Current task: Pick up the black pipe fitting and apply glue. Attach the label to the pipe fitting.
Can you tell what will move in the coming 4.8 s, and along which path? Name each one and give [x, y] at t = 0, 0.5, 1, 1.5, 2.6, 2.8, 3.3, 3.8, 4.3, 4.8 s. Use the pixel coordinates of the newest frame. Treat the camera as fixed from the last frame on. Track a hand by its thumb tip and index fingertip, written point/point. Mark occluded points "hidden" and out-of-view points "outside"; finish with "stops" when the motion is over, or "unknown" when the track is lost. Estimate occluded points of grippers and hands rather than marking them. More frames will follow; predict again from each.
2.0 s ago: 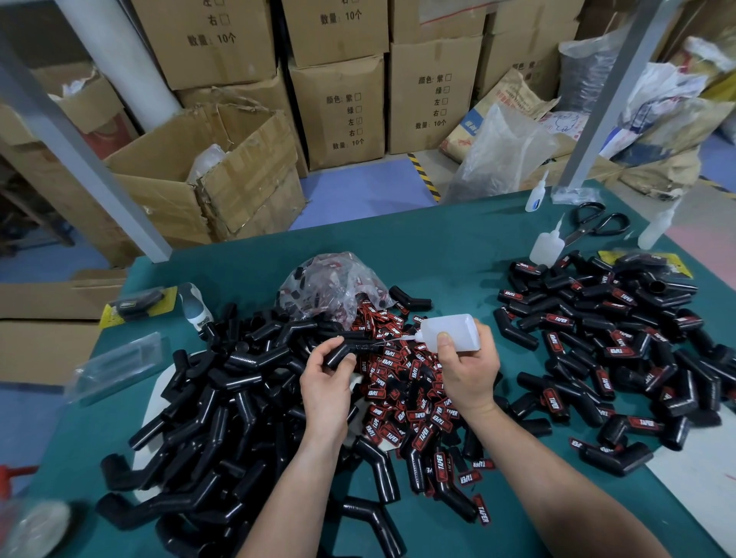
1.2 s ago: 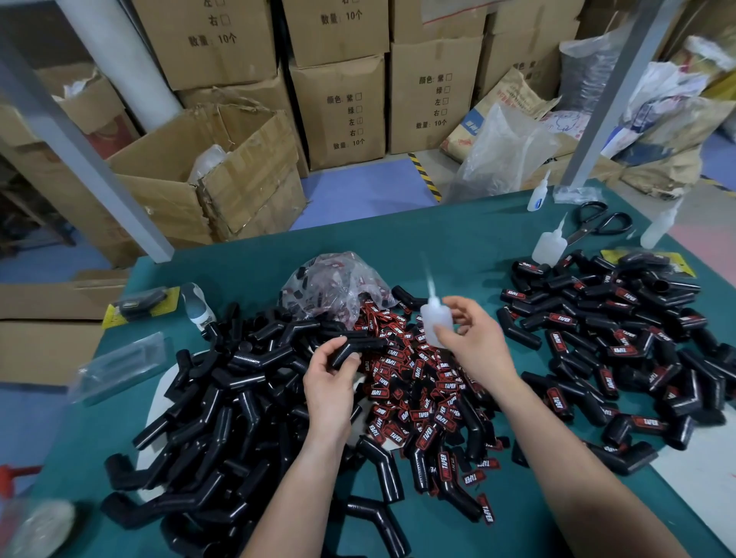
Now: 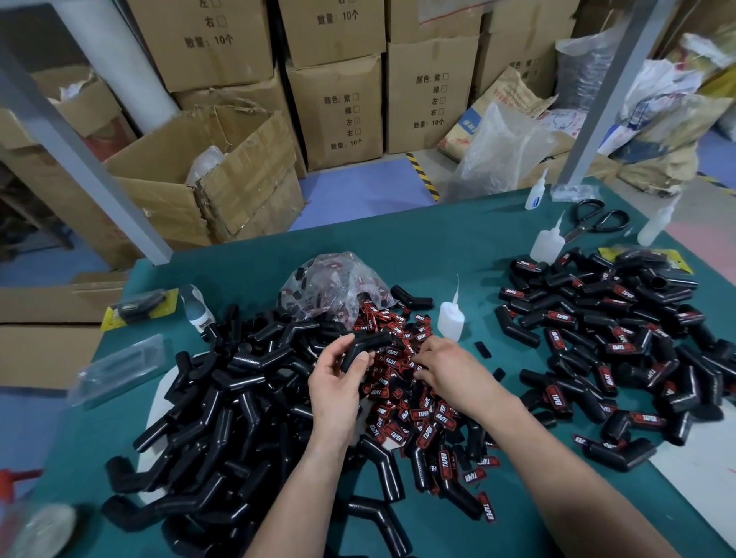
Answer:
black angled pipe fitting: [363, 343] [380, 348] [378, 348] [366, 346] [375, 352] stops
small red and black label: hidden hidden hidden [411, 329] [392, 348] stops
left hand: [363, 354]/[354, 334] [376, 357]/[372, 344] [372, 358]/[369, 342] [369, 355]/[362, 331] [385, 361]/[374, 336] stops
right hand: [413, 369]/[414, 359] [415, 371]/[425, 364] [421, 367]/[410, 366] [420, 332]/[407, 322] [402, 343]/[398, 340] [401, 347]/[395, 346] [399, 348]/[394, 344] [398, 348]/[394, 345] [403, 335]/[395, 323] [391, 351]/[389, 331]

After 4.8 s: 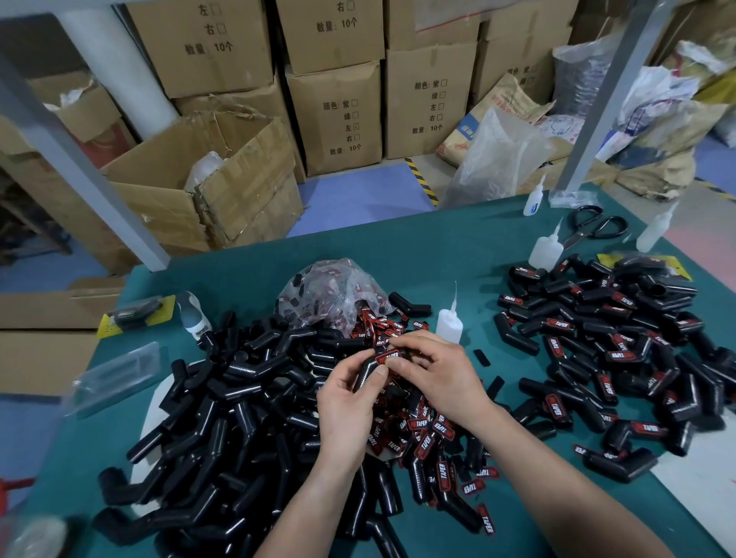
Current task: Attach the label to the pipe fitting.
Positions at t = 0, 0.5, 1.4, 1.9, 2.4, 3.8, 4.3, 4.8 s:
left hand: [382, 367]/[374, 348] [377, 365]/[368, 351] [377, 369]/[368, 350] [377, 369]/[368, 353] [377, 369]/[367, 353] [373, 371]/[371, 359] [380, 373]/[384, 360] [379, 373]/[380, 359]
right hand: [388, 360]/[387, 340] [390, 364]/[386, 340] [393, 364]/[388, 356] [391, 368]/[385, 356] [391, 367]/[390, 357] [387, 371]/[382, 358] [392, 366]/[390, 354] [398, 365]/[396, 349]

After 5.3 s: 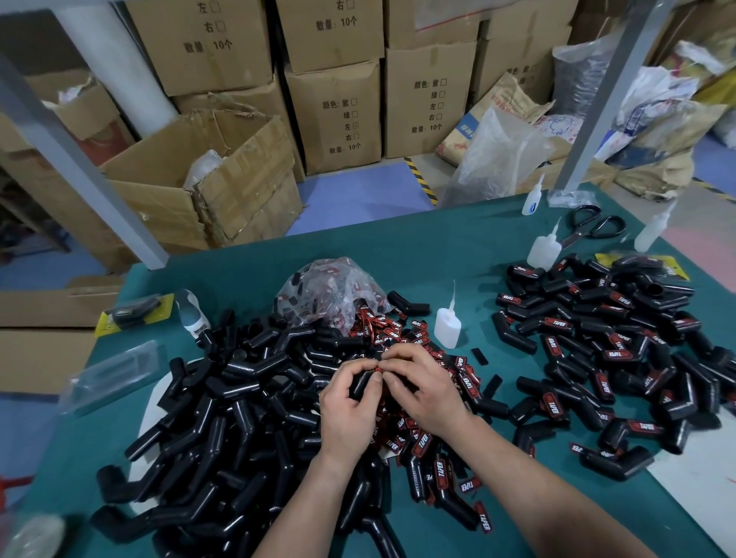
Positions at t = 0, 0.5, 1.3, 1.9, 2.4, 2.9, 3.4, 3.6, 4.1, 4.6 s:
left hand: [376, 372]/[380, 359] [378, 375]/[356, 353] [373, 369]/[376, 352] [379, 372]/[380, 359] stops

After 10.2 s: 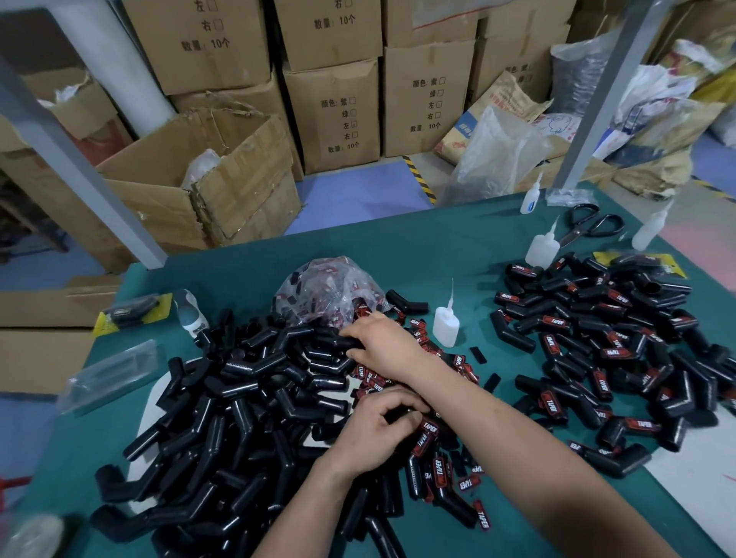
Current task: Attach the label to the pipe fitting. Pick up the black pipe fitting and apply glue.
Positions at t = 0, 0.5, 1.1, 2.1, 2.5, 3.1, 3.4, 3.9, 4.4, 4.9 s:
white plastic glue bottle: [446, 326] [446, 326] [446, 326] [439, 333] [431, 351] [446, 335] [463, 328] [458, 340] stops
black angled pipe fitting: [398, 412] [400, 406] [399, 415] [424, 423] stops
black angled pipe fitting: [336, 342] [363, 315] [396, 348] [370, 361] [370, 371] [369, 360] stops
left hand: [415, 410]/[426, 407] [414, 405]/[422, 397] [419, 404]/[422, 400] [361, 360]/[349, 336] [384, 377]/[366, 348] [375, 366]/[358, 342] [370, 369]/[363, 346] stops
right hand: [346, 349]/[340, 330] [383, 319]/[371, 312] [408, 365]/[409, 350] [438, 343]/[442, 330] [424, 358]/[425, 338] [437, 346]/[448, 328] [462, 331]/[459, 325] [458, 340]/[462, 333] stops

